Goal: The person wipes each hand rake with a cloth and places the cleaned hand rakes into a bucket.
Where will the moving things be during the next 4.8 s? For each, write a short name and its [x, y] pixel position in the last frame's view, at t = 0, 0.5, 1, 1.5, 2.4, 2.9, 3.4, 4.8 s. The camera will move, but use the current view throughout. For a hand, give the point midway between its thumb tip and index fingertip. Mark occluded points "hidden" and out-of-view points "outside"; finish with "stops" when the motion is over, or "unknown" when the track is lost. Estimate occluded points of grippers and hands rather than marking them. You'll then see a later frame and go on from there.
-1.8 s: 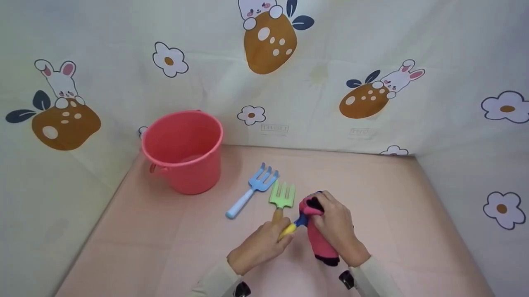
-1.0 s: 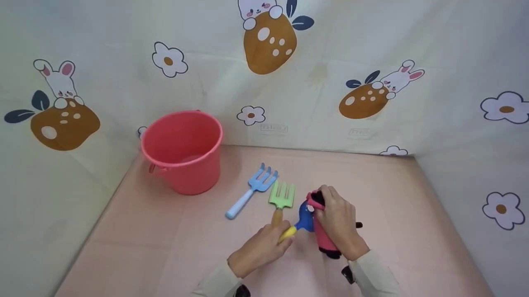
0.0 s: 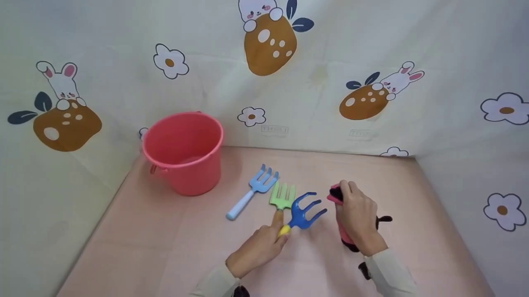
dark blue hand rake with yellow handle: [295, 221] [293, 207] [297, 199] [299, 200] [297, 201] [299, 207] [299, 211] [296, 197]
pink cloth with black trim: [342, 221] [343, 216] [319, 231] [306, 237] [305, 235] [318, 225] [330, 217] [309, 235]
left hand: [286, 227] [285, 222] [292, 216] [293, 216] [289, 218] [292, 222] [290, 224] [290, 214]
right hand: [334, 195] [341, 190] [315, 203] [300, 207] [305, 205] [322, 200] [332, 194] [306, 206]

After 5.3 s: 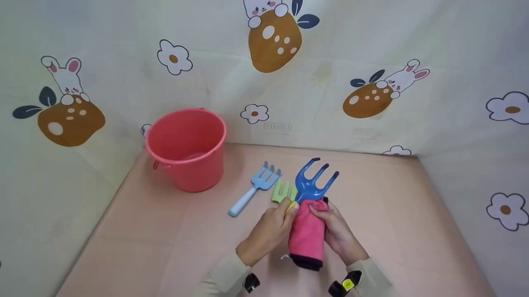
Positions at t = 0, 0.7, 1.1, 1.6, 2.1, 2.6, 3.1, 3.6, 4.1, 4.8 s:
dark blue hand rake with yellow handle: [301, 196] [301, 203] [301, 208] [299, 211] [288, 207] [300, 200] [308, 203] [307, 206] [304, 210] [300, 215]
pink cloth with black trim: [308, 233] [320, 225] [330, 217] [339, 211] [341, 211] [320, 229] [317, 231] [324, 228] [330, 222] [342, 216]
left hand: [294, 213] [295, 217] [293, 222] [292, 219] [282, 221] [292, 217] [298, 218] [297, 221] [295, 224] [290, 230]
right hand: [306, 202] [322, 199] [333, 194] [340, 188] [342, 188] [317, 201] [308, 202] [320, 202] [330, 195] [338, 191]

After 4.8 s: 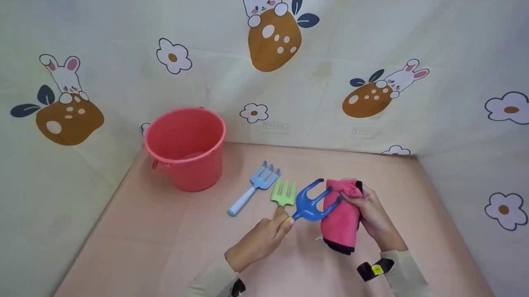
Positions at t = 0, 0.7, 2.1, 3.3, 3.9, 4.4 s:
dark blue hand rake with yellow handle: [299, 214] [292, 205] [315, 214] [303, 221] [298, 222] [304, 218]
left hand: [289, 229] [287, 221] [305, 227] [292, 235] [289, 235] [294, 231]

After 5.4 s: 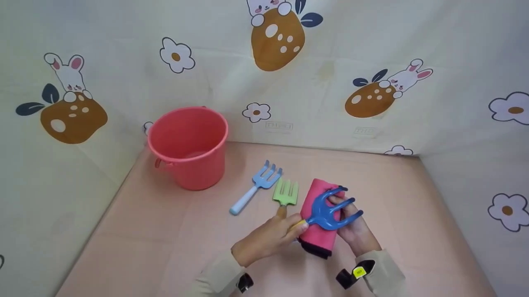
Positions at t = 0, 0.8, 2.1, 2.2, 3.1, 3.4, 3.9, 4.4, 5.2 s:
dark blue hand rake with yellow handle: [313, 219] [307, 221] [292, 207] [293, 205] [300, 215] [300, 214] [302, 214] [303, 214] [294, 202]
pink cloth with black trim: [320, 221] [341, 201] [349, 207] [343, 213] [321, 226] [321, 223] [321, 213] [325, 215] [337, 212]
left hand: [303, 232] [295, 234] [287, 219] [288, 218] [292, 224] [293, 225] [292, 226] [295, 227] [286, 216]
right hand: [327, 195] [346, 182] [345, 186] [336, 191] [309, 204] [309, 200] [311, 189] [314, 191] [330, 187]

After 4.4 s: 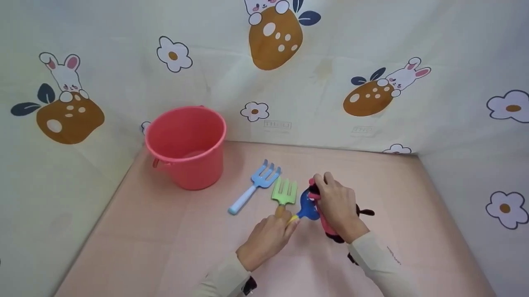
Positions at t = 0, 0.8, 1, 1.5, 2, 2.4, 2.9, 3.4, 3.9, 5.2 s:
dark blue hand rake with yellow handle: [302, 214] [292, 202] [294, 200] [292, 207] [293, 209] [296, 207] [297, 208] [299, 209] [288, 208] [297, 216]
pink cloth with black trim: [323, 214] [335, 211] [324, 222] [318, 226] [316, 228] [318, 225] [326, 217] [322, 205] [340, 211] [311, 217]
left hand: [293, 227] [285, 215] [288, 213] [290, 216] [290, 219] [289, 219] [289, 222] [290, 221] [282, 222] [291, 225]
right hand: [313, 190] [329, 186] [314, 197] [300, 203] [299, 204] [304, 200] [315, 192] [318, 191] [335, 187] [303, 195]

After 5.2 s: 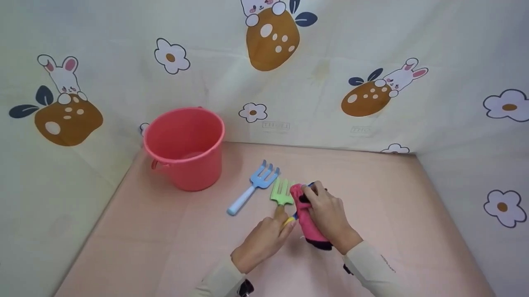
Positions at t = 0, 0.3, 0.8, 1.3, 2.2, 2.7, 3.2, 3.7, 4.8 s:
dark blue hand rake with yellow handle: [295, 217] [296, 222] [298, 224] [299, 230] [272, 203] [255, 185] [223, 156] [189, 136] [193, 154]
pink cloth with black trim: [308, 218] [311, 217] [315, 217] [321, 225] [337, 217] [333, 218] [334, 221] stops
left hand: [289, 226] [290, 233] [290, 238] [290, 242] [264, 218] [247, 200] [214, 174] [179, 153] [180, 153]
right hand: [301, 196] [303, 195] [306, 197] [307, 209] [342, 196] [341, 203] [340, 205] [343, 207] [339, 209]

